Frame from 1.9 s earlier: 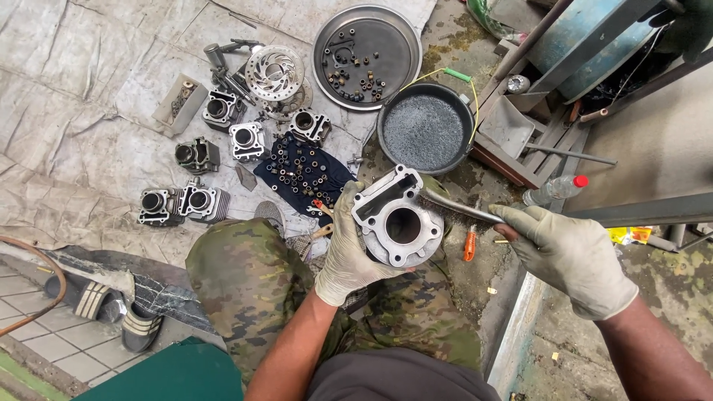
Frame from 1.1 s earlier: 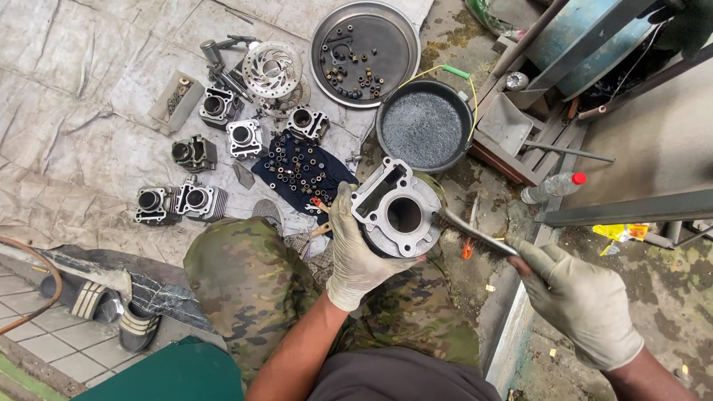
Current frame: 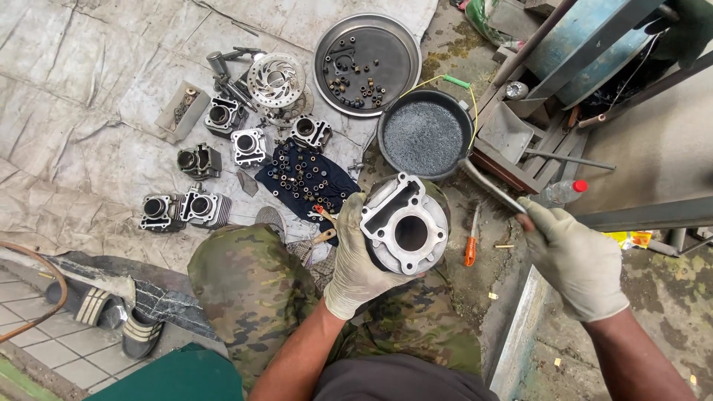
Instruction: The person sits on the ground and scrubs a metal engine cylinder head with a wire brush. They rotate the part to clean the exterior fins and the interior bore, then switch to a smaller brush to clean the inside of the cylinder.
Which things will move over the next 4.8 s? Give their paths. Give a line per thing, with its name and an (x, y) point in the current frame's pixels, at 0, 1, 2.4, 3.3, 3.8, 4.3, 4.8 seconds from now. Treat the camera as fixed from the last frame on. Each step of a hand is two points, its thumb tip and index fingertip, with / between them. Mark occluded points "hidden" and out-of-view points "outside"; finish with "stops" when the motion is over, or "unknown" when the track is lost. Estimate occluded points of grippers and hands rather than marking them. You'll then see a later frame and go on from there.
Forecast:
silver finned engine cylinder block: (405, 226) (405, 229) (377, 222) (382, 235) (385, 235) (385, 228) (397, 236)
wire brush with orange handle: (508, 202) (490, 229) (480, 222) (455, 223) (458, 211) (449, 200) (425, 244)
left hand: (424, 270)/(358, 201) (405, 283)/(359, 198) (355, 224)/(337, 191) (356, 230)/(347, 197) (365, 225)/(351, 199) (356, 228)/(347, 193) (371, 245)/(358, 205)
right hand: (518, 226)/(521, 209) (499, 250)/(500, 234) (500, 241)/(499, 222) (483, 241)/(482, 217) (483, 229)/(482, 199) (473, 217)/(467, 186) (466, 240)/(446, 211)

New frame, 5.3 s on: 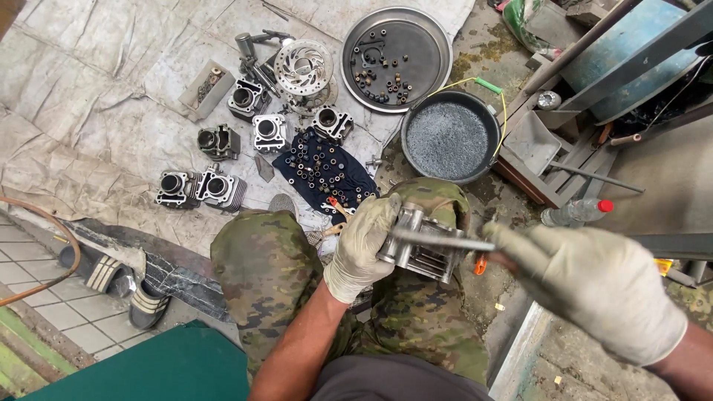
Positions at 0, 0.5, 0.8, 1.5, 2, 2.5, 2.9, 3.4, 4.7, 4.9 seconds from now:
silver finned engine cylinder block: (421, 243) (407, 236) (406, 235) (381, 210) (388, 220) (383, 218) (378, 211) (379, 203) (406, 218) (403, 219)
wire brush with orange handle: (468, 244) (470, 227) (466, 229) (537, 194) (490, 202) (472, 236) (499, 258) (468, 262) (495, 246) (473, 272)
left hand: (398, 244)/(386, 205) (384, 230)/(379, 195) (391, 225)/(383, 196) (352, 191)/(361, 170) (393, 221)/(388, 203) (387, 217)/(381, 197) (373, 219)/(365, 198) (370, 210)/(358, 182) (387, 204)/(367, 189) (380, 202)/(367, 192)
right hand: (511, 250)/(493, 211) (505, 245)/(497, 218) (538, 235)/(488, 214) (547, 218)/(552, 190) (499, 226)/(496, 213) (485, 251)/(484, 236) (505, 283)/(507, 258) (487, 286)/(485, 263) (510, 272)/(512, 248) (501, 289)/(501, 257)

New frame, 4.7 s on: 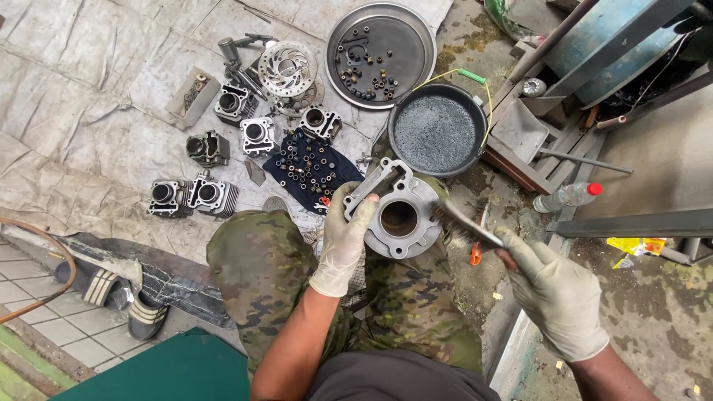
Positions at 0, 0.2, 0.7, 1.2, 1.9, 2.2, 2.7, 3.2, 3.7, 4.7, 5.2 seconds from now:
silver finned engine cylinder block: (394, 211) (391, 212) (394, 214) (391, 207) (391, 207) (395, 205) (399, 207) (410, 210) (412, 209) (411, 218) (383, 218)
wire brush with orange handle: (485, 234) (465, 260) (472, 225) (445, 283) (482, 244) (448, 265) (479, 219) (454, 207) (430, 230) (495, 198) (475, 197)
left hand: (374, 197)/(354, 183) (367, 196)/(355, 186) (373, 197)/(363, 180) (361, 191)/(342, 185) (361, 194)/(343, 189) (364, 191)/(359, 181) (397, 232)/(365, 179) (415, 247)/(364, 180) (420, 247)/(363, 183) (410, 232)/(362, 179) (367, 207)/(365, 170)
right hand: (501, 259)/(501, 235) (492, 276)/(491, 244) (497, 246)/(496, 217) (483, 286)/(471, 259) (501, 271)/(503, 246) (473, 281)/(466, 253) (505, 244)/(501, 213) (476, 231)/(469, 197) (466, 238)/(454, 206) (516, 220)/(517, 191) (495, 219)/(491, 200)

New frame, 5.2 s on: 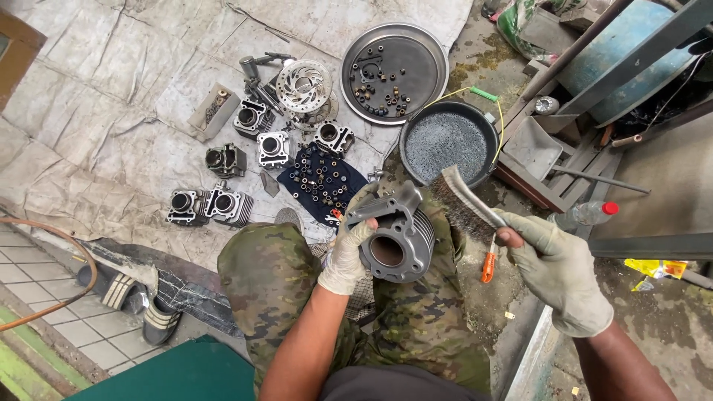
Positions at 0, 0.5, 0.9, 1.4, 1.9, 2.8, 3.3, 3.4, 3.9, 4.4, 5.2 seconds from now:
silver finned engine cylinder block: (391, 233) (392, 240) (387, 235) (386, 232) (382, 225) (393, 229) (391, 230) (390, 229) (394, 232) (395, 231) (377, 218)
wire brush with orange handle: (482, 214) (467, 224) (473, 236) (478, 242) (499, 255) (486, 266) (485, 257) (513, 247) (527, 157) (458, 189) (456, 221)
left hand: (375, 221)/(375, 185) (381, 246)/(370, 193) (362, 216)/(379, 198) (366, 220)/(371, 200) (358, 211)/(369, 202) (372, 216)/(352, 212) (367, 216)/(366, 206) (367, 216)/(367, 208) (371, 219)/(348, 220) (369, 219)/(352, 203) (353, 201)/(356, 195)
right hand: (503, 237)/(498, 217) (480, 259)/(473, 241) (488, 258)/(483, 246) (495, 266)/(493, 246) (515, 288)/(517, 263) (499, 288)/(502, 269) (497, 276)/(497, 259) (519, 270)/(524, 248) (546, 174)/(542, 153) (475, 209)/(472, 186) (471, 241)/(470, 222)

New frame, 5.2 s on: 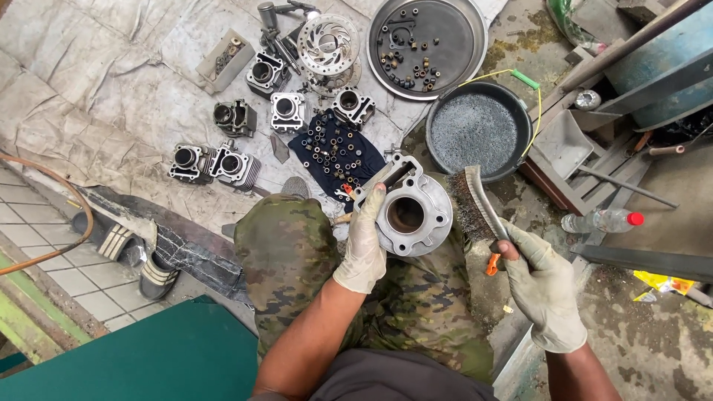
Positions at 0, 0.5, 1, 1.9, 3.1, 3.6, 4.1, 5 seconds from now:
silver finned engine cylinder block: (403, 207) (421, 213) (421, 212) (423, 214) (424, 218) (418, 211) (431, 223) (440, 229)
wire brush with orange handle: (488, 221) (493, 262) (503, 249) (553, 229) (505, 275) (523, 271) (507, 254) (515, 272)
left hand: (381, 187)/(383, 179) (393, 196)/(372, 187) (390, 197)/(377, 185) (388, 199)/(381, 188) (391, 199)/(382, 186) (381, 196)/(363, 195) (391, 213)/(376, 191) (460, 260)/(406, 209)
right hand: (502, 244)/(503, 224) (514, 281)/(516, 261) (520, 272)/(520, 252) (555, 257)/(561, 230) (522, 296)/(529, 276) (547, 291)/(549, 263) (523, 279)/(528, 249) (531, 298)/(535, 273)

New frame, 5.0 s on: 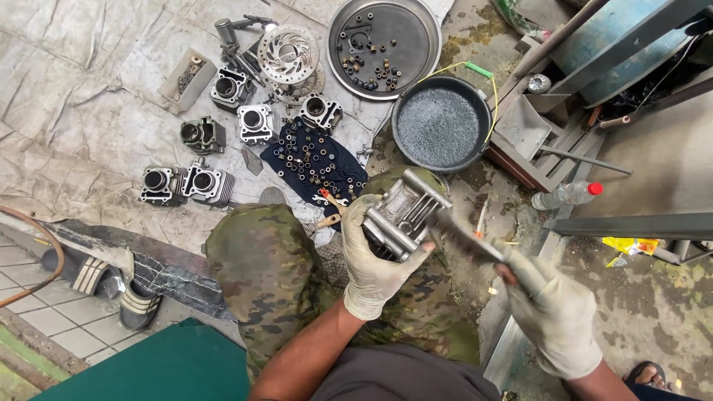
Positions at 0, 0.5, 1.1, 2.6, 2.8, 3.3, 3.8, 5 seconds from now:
silver finned engine cylinder block: (405, 214) (403, 216) (398, 216) (429, 221) stops
wire brush with orange handle: (486, 250) (466, 266) (488, 217) (482, 242) (479, 227) (552, 187) (561, 199) (503, 225)
left hand: (428, 241)/(372, 199) (418, 246)/(369, 195) (402, 247)/(375, 189) (433, 254)/(416, 189) (430, 252)/(416, 187) (436, 253)/(414, 187) (431, 259)/(415, 191) (431, 264)/(415, 188)
right hand: (503, 272)/(504, 248) (485, 279)/(489, 253) (507, 241)/(502, 215) (547, 238)/(504, 215) (543, 235)/(505, 210) (549, 206)/(546, 199) (575, 205)/(561, 194) (504, 248)/(508, 236)

